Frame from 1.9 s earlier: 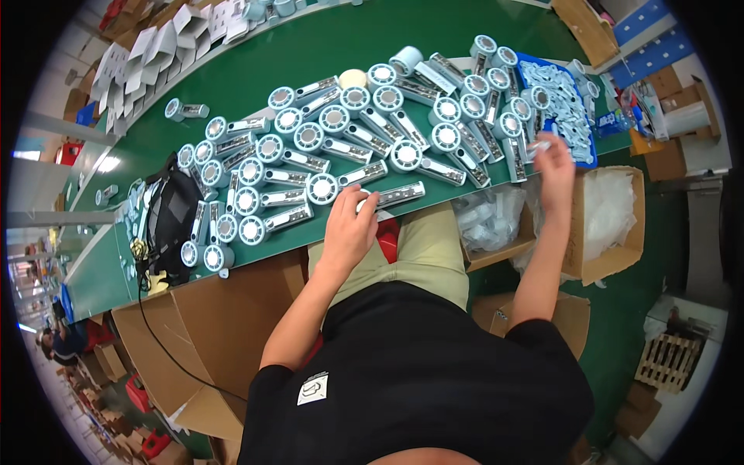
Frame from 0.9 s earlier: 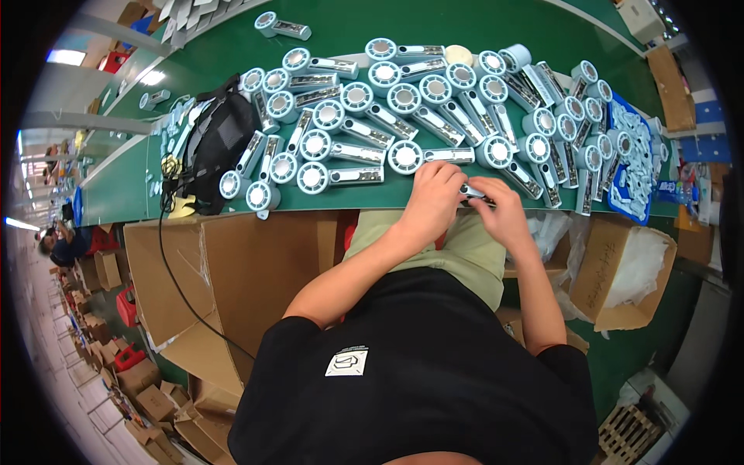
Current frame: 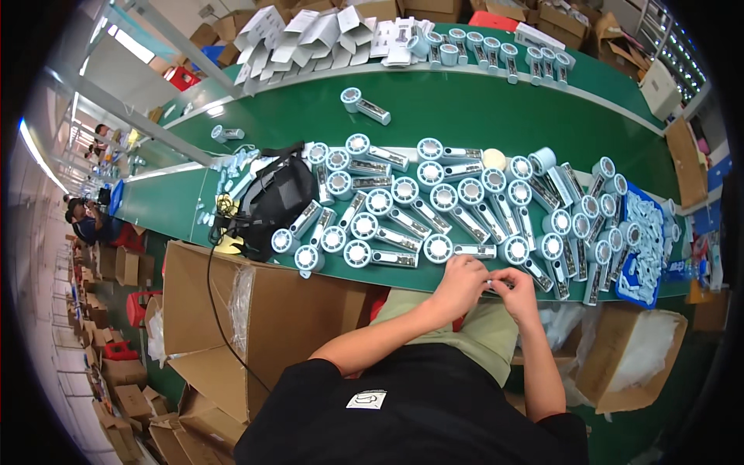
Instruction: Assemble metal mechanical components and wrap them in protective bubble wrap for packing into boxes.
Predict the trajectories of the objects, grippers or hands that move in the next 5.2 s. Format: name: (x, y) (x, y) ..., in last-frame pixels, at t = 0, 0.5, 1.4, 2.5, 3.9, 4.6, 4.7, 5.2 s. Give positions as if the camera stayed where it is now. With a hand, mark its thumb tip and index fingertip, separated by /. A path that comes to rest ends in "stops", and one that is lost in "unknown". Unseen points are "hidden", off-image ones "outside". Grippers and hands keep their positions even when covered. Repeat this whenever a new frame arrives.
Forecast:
light blue handheld fan: (486, 284) (469, 310) (462, 309) (311, 169) (304, 180) stops
light blue handheld fan: (364, 106) (364, 106) (364, 106) (364, 106) (441, 101) (484, 284) stops
small light blue cover plate: (493, 284) (479, 308) hidden hidden hidden hidden hidden hidden
left hand: (481, 282)/(484, 274) (463, 316)/(472, 289) (462, 316)/(468, 287) (312, 193)/(299, 179) (361, 306)/(370, 293) (458, 289)/(472, 278) stops
right hand: (494, 281)/(491, 276) (492, 307)/(487, 303) (488, 289)/(478, 280) (516, 285)/(499, 281) (460, 115)/(463, 103) (521, 286)/(517, 273) (602, 259)/(603, 247) (634, 260)/(636, 255)

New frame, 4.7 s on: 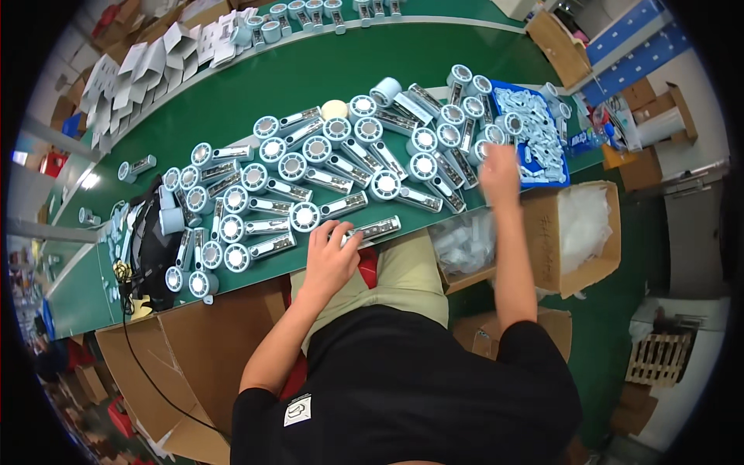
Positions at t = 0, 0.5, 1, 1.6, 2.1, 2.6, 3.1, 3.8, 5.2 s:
light blue handheld fan: (363, 234) (364, 233) (356, 235) (361, 234) (361, 236) (362, 233) (364, 232) (360, 230) (376, 260)
left hand: (353, 248)/(361, 233) (351, 250)/(359, 232) (356, 247)/(361, 228) (366, 240)/(365, 227) (365, 241)/(366, 232) (363, 237)/(367, 227) (364, 235)/(366, 223) (364, 231)/(364, 222) (376, 274)/(365, 245)
right hand: (490, 162)/(486, 150) (529, 152)/(530, 147) (377, 237)/(374, 227) (382, 235)/(373, 225) (386, 235)/(379, 228) (382, 227)/(376, 224) (379, 225)/(375, 225) (384, 218)/(382, 215) (401, 243)/(387, 236)

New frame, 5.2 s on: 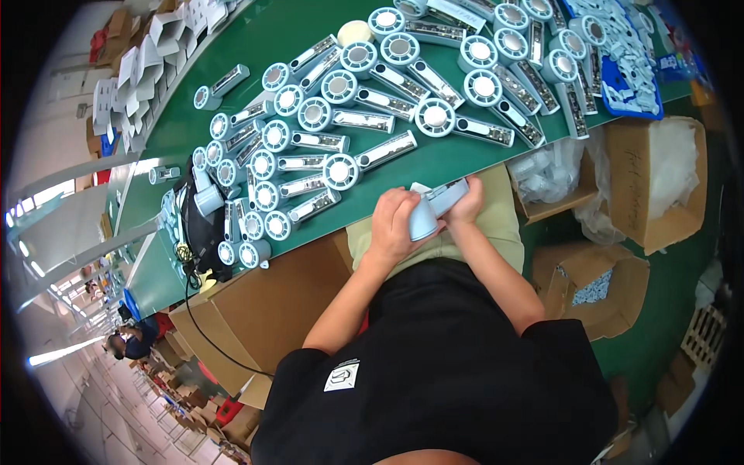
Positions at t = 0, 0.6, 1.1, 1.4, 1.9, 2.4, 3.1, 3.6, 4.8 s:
light blue handheld fan: (436, 206) (463, 189) (454, 192) (368, 220) (197, 196) (196, 215) stops
left hand: (438, 220)/(418, 192) (460, 207)/(447, 176) (443, 210)/(433, 190) (359, 238)/(356, 209) (207, 203)/(198, 204) (216, 230)/(212, 226) unknown
right hand: (470, 174)/(452, 167) (485, 160)/(468, 150) (491, 168)/(477, 167) (485, 166)/(460, 165) (454, 165)/(437, 174) (437, 203)/(424, 166) unknown

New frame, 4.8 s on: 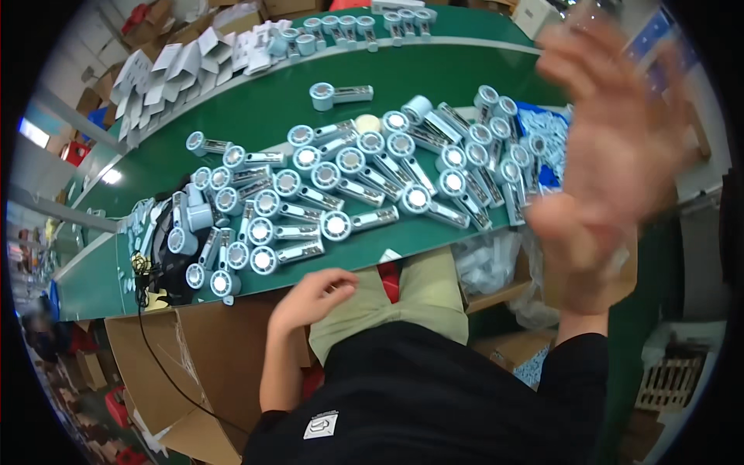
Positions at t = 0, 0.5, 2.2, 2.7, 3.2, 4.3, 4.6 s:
light blue handheld fan: (207, 144) (207, 144) (364, 260) (356, 261) (364, 273) (400, 309) (271, 221)
small light blue cover plate: hidden hidden (416, 256) (367, 261) (375, 269) (407, 297) hidden
left hand: (351, 291)/(354, 284) (205, 153)/(200, 135) (356, 270)/(355, 250) (363, 270)/(363, 251) (364, 285)/(359, 261) (385, 312)/(382, 282) (267, 246)/(253, 223)
right hand: (543, 194)/(590, 41) (385, 125)/(378, 120) (422, 266)/(417, 249) (378, 257)/(371, 249) (390, 267)/(387, 262) (433, 285)/(420, 285) (431, 259)/(412, 260)

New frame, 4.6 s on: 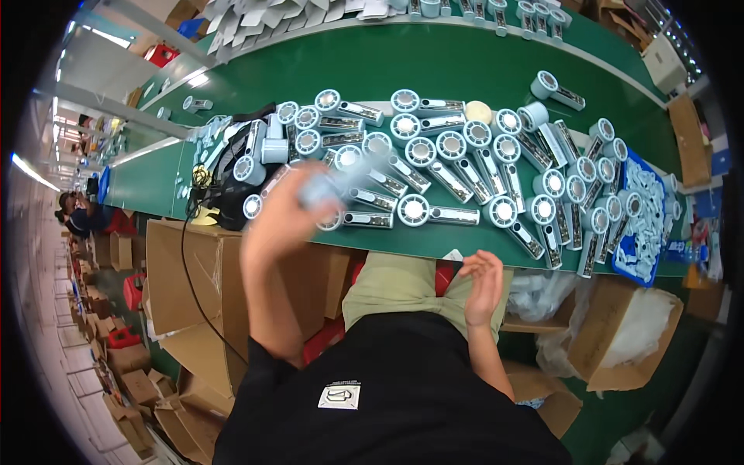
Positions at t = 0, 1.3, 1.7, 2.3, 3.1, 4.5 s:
light blue handheld fan: (557, 91) (580, 76) (433, 276) (434, 267) (419, 250) (416, 244)
light blue handheld fan: (337, 184) (217, 164) stops
left hand: (326, 208)/(317, 178) (335, 265)/(339, 231) (410, 296)/(399, 244) (406, 282)/(406, 251) (413, 259)/(419, 241) (420, 257)/(424, 241)
right hand: (492, 268)/(473, 262) (521, 90)/(530, 67) (549, 234)/(551, 221) (648, 229)/(658, 214) (437, 251)/(435, 244) (437, 250)/(438, 246)

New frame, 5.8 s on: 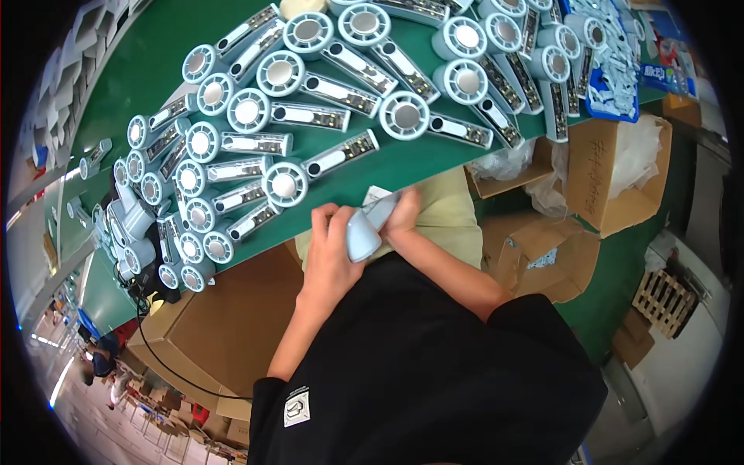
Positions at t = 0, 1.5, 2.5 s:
light blue handheld fan: (371, 226) (99, 170) hidden
left hand: (370, 243)/(352, 206) (129, 208)/(107, 197) (149, 189)/(143, 196)
right hand: (405, 177)/(386, 174) (440, 183)/(414, 171) (454, 156)/(440, 158)

